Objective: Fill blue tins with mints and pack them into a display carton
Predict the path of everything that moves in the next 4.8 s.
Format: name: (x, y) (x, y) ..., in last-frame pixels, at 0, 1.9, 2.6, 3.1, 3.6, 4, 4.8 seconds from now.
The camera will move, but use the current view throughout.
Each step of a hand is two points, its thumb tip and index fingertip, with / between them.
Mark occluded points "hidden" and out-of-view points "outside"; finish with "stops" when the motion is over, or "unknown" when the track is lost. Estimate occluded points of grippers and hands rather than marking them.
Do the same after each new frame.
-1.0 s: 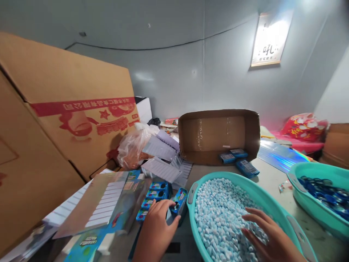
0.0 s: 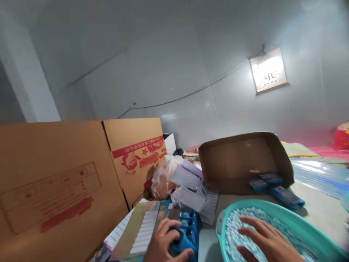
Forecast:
blue mint tin: hidden hidden hidden (248, 213) (246, 215) (253, 220) (247, 215)
handful of blue and white mints: hidden hidden hidden (273, 246) (265, 201) (256, 196) (244, 202)

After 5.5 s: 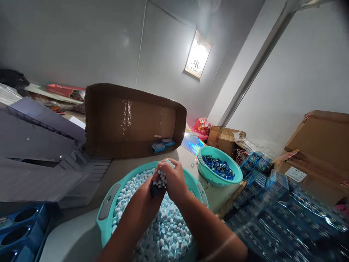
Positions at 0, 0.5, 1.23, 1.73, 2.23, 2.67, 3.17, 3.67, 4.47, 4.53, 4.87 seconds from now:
blue mint tin: (157, 186) (157, 186) (156, 188) (155, 190) (152, 190) (150, 190) (153, 191) stops
small handful of blue and white mints: hidden hidden hidden hidden hidden hidden hidden hidden (172, 199) (173, 198) (167, 182)
left hand: (164, 185)/(163, 174) (160, 186)/(158, 176) (163, 187)/(164, 183) (160, 187)/(160, 179) unknown
right hand: (159, 163)/(159, 169) (157, 162)/(155, 169) (155, 167)/(151, 168) (162, 159)/(144, 170) (148, 174)/(139, 170) (157, 182)/(159, 159) (167, 182)/(165, 187) (157, 188)/(151, 195) (167, 209)/(171, 204) (168, 206)/(171, 200) (162, 190)/(164, 185)

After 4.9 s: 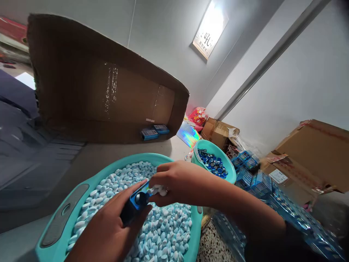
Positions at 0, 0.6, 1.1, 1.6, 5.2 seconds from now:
blue mint tin: (136, 202) (133, 212) (140, 211) (153, 202) outside
small handful of blue and white mints: (159, 190) (151, 188) (144, 188) (138, 197) hidden
left hand: (149, 199)/(145, 183) (150, 203)/(148, 191) (149, 207)/(152, 193) (150, 207)/(155, 198) unknown
right hand: (151, 204)/(154, 194) (138, 205)/(147, 195) (144, 157)/(139, 186) (151, 168)/(143, 190) (157, 213)/(153, 215)

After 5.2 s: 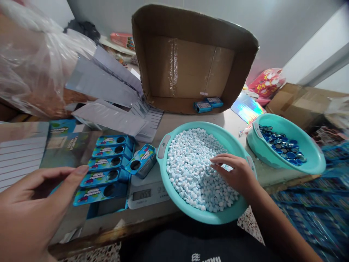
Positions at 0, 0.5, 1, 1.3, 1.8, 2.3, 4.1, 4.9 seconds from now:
pinch of blue and white mints: hidden hidden hidden (186, 166) (163, 157) (138, 159) hidden hidden
right hand: (213, 163)/(209, 163) (139, 160)/(139, 167) unknown

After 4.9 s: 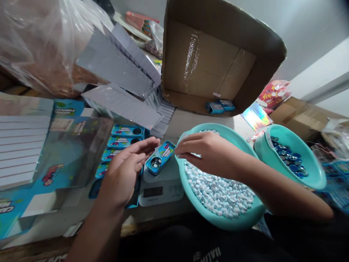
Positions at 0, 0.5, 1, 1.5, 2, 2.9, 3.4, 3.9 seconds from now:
blue mint tin: (160, 157) (160, 157) (166, 157) (136, 191) (89, 244) (94, 239) (97, 247) (114, 227)
left hand: (148, 152)/(156, 140) (150, 151)/(157, 141) (174, 163)/(166, 139) unknown
right hand: (182, 154)/(176, 161) (214, 165)/(208, 162) (214, 164)/(210, 163) (216, 165)/(211, 163) (216, 168)/(211, 164) stops

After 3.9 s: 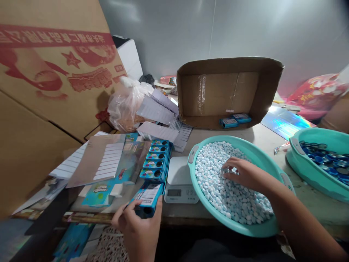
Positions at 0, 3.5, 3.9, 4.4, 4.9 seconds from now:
blue mint tin: (147, 199) (143, 189) stops
left hand: (157, 197)/(141, 200) (218, 177)/(215, 156) (191, 170)/(192, 166) (165, 143)/(164, 141) (157, 143)/(156, 143)

